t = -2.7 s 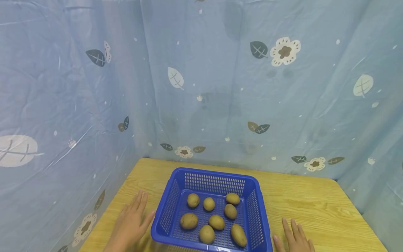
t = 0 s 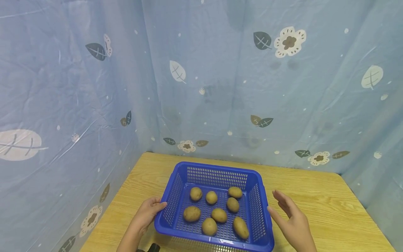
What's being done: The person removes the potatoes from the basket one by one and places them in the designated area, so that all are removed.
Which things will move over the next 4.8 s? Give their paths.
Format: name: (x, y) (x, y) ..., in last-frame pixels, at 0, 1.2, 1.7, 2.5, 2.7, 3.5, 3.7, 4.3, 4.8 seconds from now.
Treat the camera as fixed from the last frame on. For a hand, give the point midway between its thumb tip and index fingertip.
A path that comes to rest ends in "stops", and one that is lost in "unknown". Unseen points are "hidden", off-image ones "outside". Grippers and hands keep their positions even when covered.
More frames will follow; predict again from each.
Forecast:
right hand: (273, 199) (257, 189) (255, 185) (250, 181) (248, 180) (244, 179) (242, 179) stops

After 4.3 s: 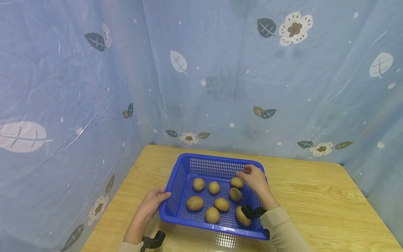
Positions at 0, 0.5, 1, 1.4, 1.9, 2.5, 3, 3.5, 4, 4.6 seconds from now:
right hand: (243, 171) (243, 173) (244, 176) (243, 179) (242, 183) (241, 184) (240, 186) stops

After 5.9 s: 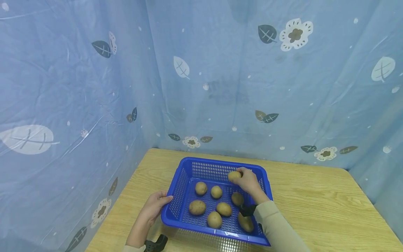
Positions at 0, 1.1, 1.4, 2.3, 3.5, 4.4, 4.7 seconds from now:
oval yellowish potato: (235, 176) (238, 169) (240, 167) (252, 166) (286, 171) (291, 184) (290, 186)
right hand: (236, 176) (240, 168) (241, 166) (253, 164) (288, 170) (294, 182) (294, 185)

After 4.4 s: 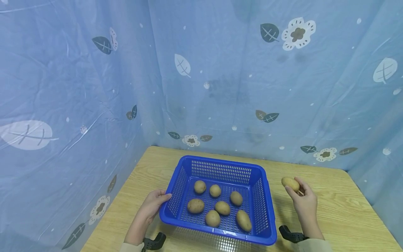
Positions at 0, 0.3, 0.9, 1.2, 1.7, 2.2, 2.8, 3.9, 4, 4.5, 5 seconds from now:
oval yellowish potato: (290, 184) (290, 186) (287, 191) (286, 193) stops
right hand: (294, 182) (293, 186) (291, 190) (290, 192) (289, 193) (289, 193) (290, 194) (293, 194) (293, 194) (296, 193) (297, 191)

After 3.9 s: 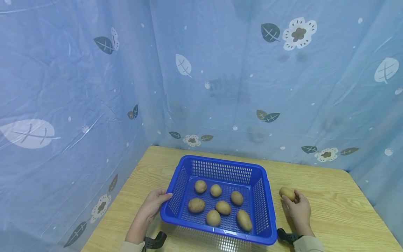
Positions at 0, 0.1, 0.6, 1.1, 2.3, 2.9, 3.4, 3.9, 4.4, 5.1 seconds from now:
right hand: (294, 194) (294, 194) (296, 193) (298, 191) (293, 175) (285, 171) (274, 169) (261, 169) (252, 169) (245, 171)

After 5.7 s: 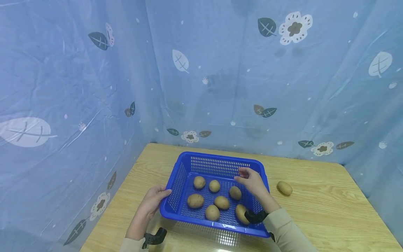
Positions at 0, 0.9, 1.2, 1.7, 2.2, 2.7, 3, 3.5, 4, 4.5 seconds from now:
small darker brown potato: (235, 193) (235, 193) (235, 193) (235, 193) (234, 192) (234, 193) (234, 192) (233, 192) (234, 188) (233, 183)
right hand: (239, 175) (239, 185) (239, 187) (239, 190) (237, 194) (235, 195) (235, 196) (235, 195) (236, 190) (234, 185)

